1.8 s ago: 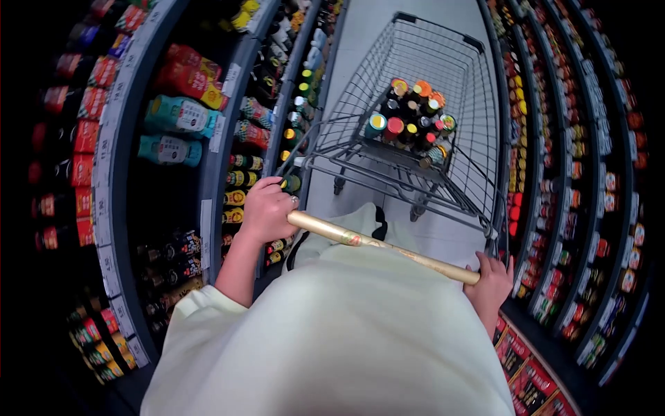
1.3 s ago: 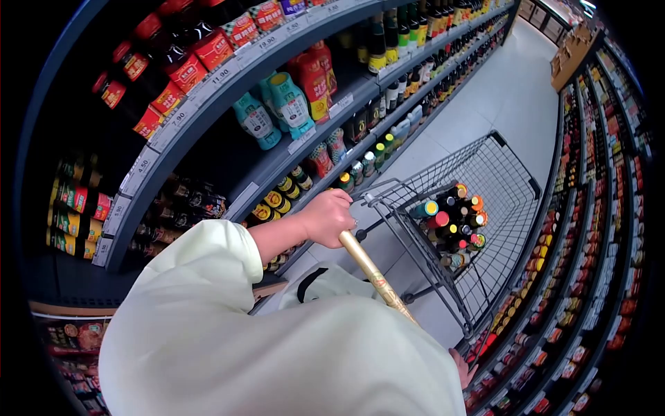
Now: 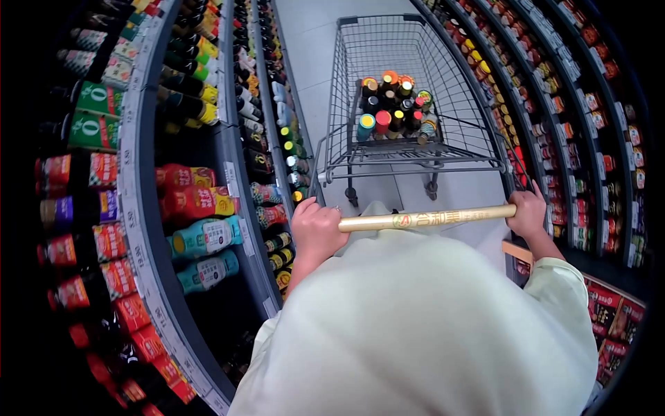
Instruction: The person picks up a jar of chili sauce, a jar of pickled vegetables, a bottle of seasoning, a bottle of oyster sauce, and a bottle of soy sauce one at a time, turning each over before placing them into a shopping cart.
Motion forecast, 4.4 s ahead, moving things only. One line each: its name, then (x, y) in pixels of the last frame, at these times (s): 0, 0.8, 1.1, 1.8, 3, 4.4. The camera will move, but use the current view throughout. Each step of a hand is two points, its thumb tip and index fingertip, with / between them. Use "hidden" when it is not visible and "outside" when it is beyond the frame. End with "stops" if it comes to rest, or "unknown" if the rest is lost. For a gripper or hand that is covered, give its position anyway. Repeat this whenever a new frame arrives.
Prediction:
metal shopping cart: (397, 123) (406, 99) (404, 89) (404, 92) (372, 92) (391, 116)
teal squeeze bottle: (366, 127) (366, 127) (366, 127) (366, 127) (363, 124) (311, 150)
gold-capped bottle with patterned label: (427, 129) (427, 129) (428, 117) (434, 115) stops
left hand: (342, 222)/(338, 219) (348, 213)/(339, 214) (348, 212)/(337, 214) (345, 206)/(342, 207) (338, 210)/(342, 205) (298, 213)/(299, 203)
right hand: (509, 205)/(514, 208) (446, 122)/(444, 118) (420, 140)/(417, 138) (450, 119)/(441, 111) (365, 119)/(360, 116) (294, 123)/(309, 77)

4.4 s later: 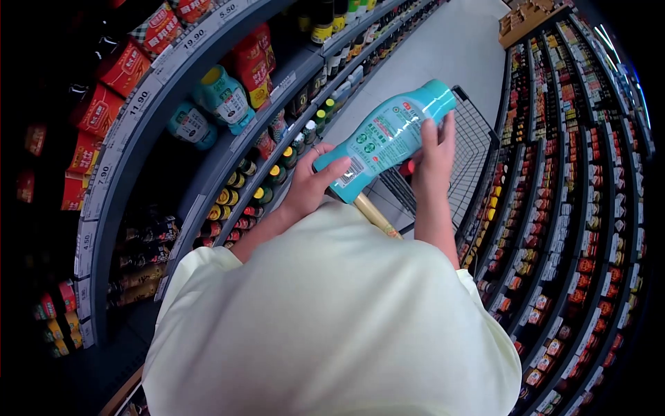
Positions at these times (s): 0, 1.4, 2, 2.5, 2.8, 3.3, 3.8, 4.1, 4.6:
teal squeeze bottle: (387, 138) (385, 149) (396, 149) (392, 145) (392, 148) (389, 146) (382, 144) (379, 143) (260, 156)
left hand: (345, 163)/(345, 158) (352, 201)/(365, 152) (355, 202)/(354, 149) (358, 197)/(356, 146) (357, 201)/(366, 154) (353, 200)/(354, 144) (351, 199)/(347, 141) (348, 202)/(342, 141) (270, 194)/(247, 156)
right hand: (426, 118)/(442, 105) (409, 120)/(390, 117) (416, 128)/(407, 116) (400, 133)/(402, 121) (420, 128)/(402, 125) (422, 127)/(400, 127) (415, 129)/(395, 125) (406, 124)/(399, 117) (267, 186)/(264, 135)

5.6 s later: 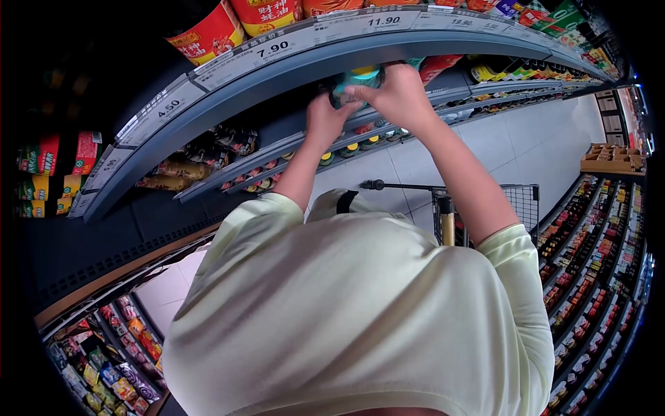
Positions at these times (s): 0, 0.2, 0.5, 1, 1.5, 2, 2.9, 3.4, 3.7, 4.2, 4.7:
metal shopping cart: (494, 216) (494, 216) (494, 216) (494, 216) (494, 216) (491, 246) (499, 260) (506, 248) (509, 246) (502, 255) (502, 226)
red squeeze bottle with yellow label: hidden hidden hidden hidden (467, 225) (467, 225) (467, 225) (469, 222) (471, 221) (517, 253) (528, 264)
left hand: (359, 106)/(339, 95) (360, 105)/(340, 92) (361, 105)/(338, 87) (359, 103)/(332, 79) (357, 106)/(326, 84) (469, 216)/(476, 211) (482, 217)/(482, 211) (479, 212)/(479, 210) (483, 212)/(484, 212) (487, 216)/(487, 212) (525, 252)/(518, 232)
right hand: (351, 93)/(365, 64) (352, 90)/(366, 63) (368, 86)/(377, 68) (457, 197)/(456, 185) (493, 269)/(494, 260) (461, 324)/(464, 321) (493, 297)/(495, 293) (471, 227)/(473, 224) (471, 226)/(475, 221) (536, 271)/(530, 272) (560, 285)/(546, 280)

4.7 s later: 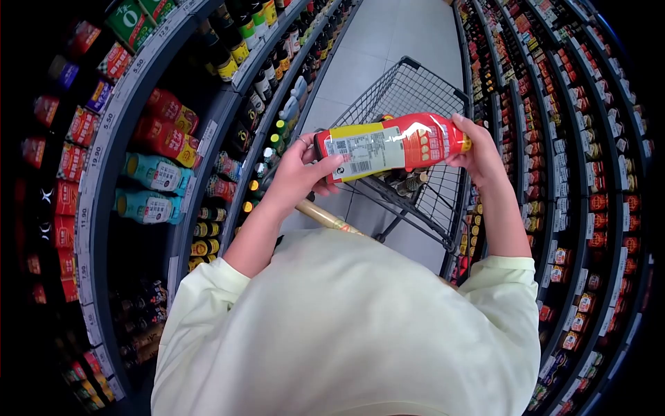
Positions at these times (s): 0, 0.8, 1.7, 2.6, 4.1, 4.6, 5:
metal shopping cart: (407, 166) (407, 166) (407, 166) (407, 166) (369, 146) (367, 144) (361, 132)
red squeeze bottle with yellow label: (393, 147) (258, 127) (251, 116) (187, 90) (183, 110) stops
left hand: (340, 156)/(330, 144) (207, 160)/(256, 155) (233, 153)/(224, 131) (222, 139)/(191, 122) (295, 209)/(297, 187) (284, 217)/(279, 195) (280, 216)/(274, 196)
right hand: (455, 114)/(441, 129) (269, 73)/(285, 35) (241, 80)/(256, 68) (172, 97)/(180, 74) (458, 252)/(464, 256) (461, 266)/(464, 268) (459, 257)/(457, 262)

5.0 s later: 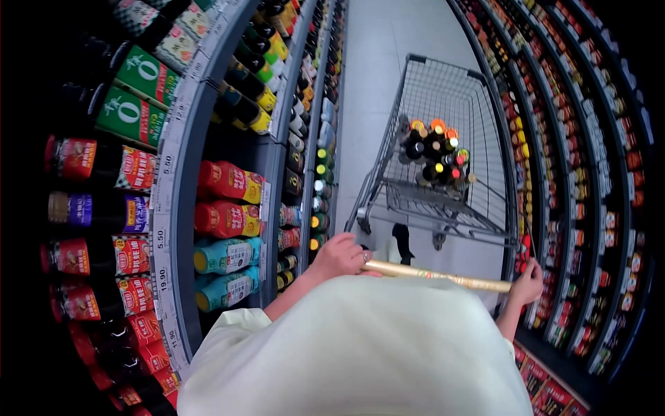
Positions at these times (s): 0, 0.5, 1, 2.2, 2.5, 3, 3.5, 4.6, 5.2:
metal shopping cart: (436, 172) (427, 144) (416, 127) (431, 100) (430, 83) (417, 54) (402, 41) (410, 23) (426, 12)
left hand: (378, 274)/(366, 256) (362, 240)/(369, 232) (358, 210)/(360, 202) (354, 146)/(360, 133) (357, 128)/(361, 120) (362, 95)/(363, 88) (364, 65)/(363, 65) (368, 43)/(368, 42) (370, 28)/(371, 26)
right hand: (533, 258)/(530, 261) (527, 228)/(529, 230) (508, 223)/(512, 204) (506, 164)/(508, 147) (506, 148)/(508, 133) (502, 124)/(503, 111) (497, 101)/(501, 95) (494, 79)/(496, 73) (486, 60)/(491, 57)

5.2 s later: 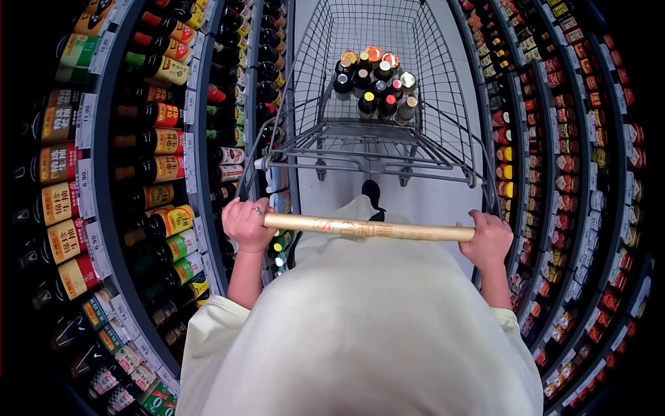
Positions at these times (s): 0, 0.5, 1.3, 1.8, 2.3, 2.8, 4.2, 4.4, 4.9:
metal shopping cart: (374, 109) (368, 92) (315, 71) (297, 62) (280, 63) (297, 53) (342, 40) stops
dark soy sauce bottle with yellow label: (368, 104) (368, 104) (368, 104) (398, 89) (398, 88) (392, 90) (385, 80) (383, 82) (374, 77)
left hand: (266, 206)/(266, 205) (264, 178)/(265, 174) (258, 156)/(259, 154) (258, 155)/(257, 162) (253, 151)/(254, 153) (270, 170)/(261, 135) (320, 107)/(330, 78) (305, 111)/(324, 78) (308, 126)/(306, 81)
right hand: (462, 226)/(473, 218) (465, 205)/(475, 197) (428, 129)/(434, 107) (375, 82)/(371, 67) (368, 85)/(364, 76) (358, 74)/(360, 63) outside outside outside

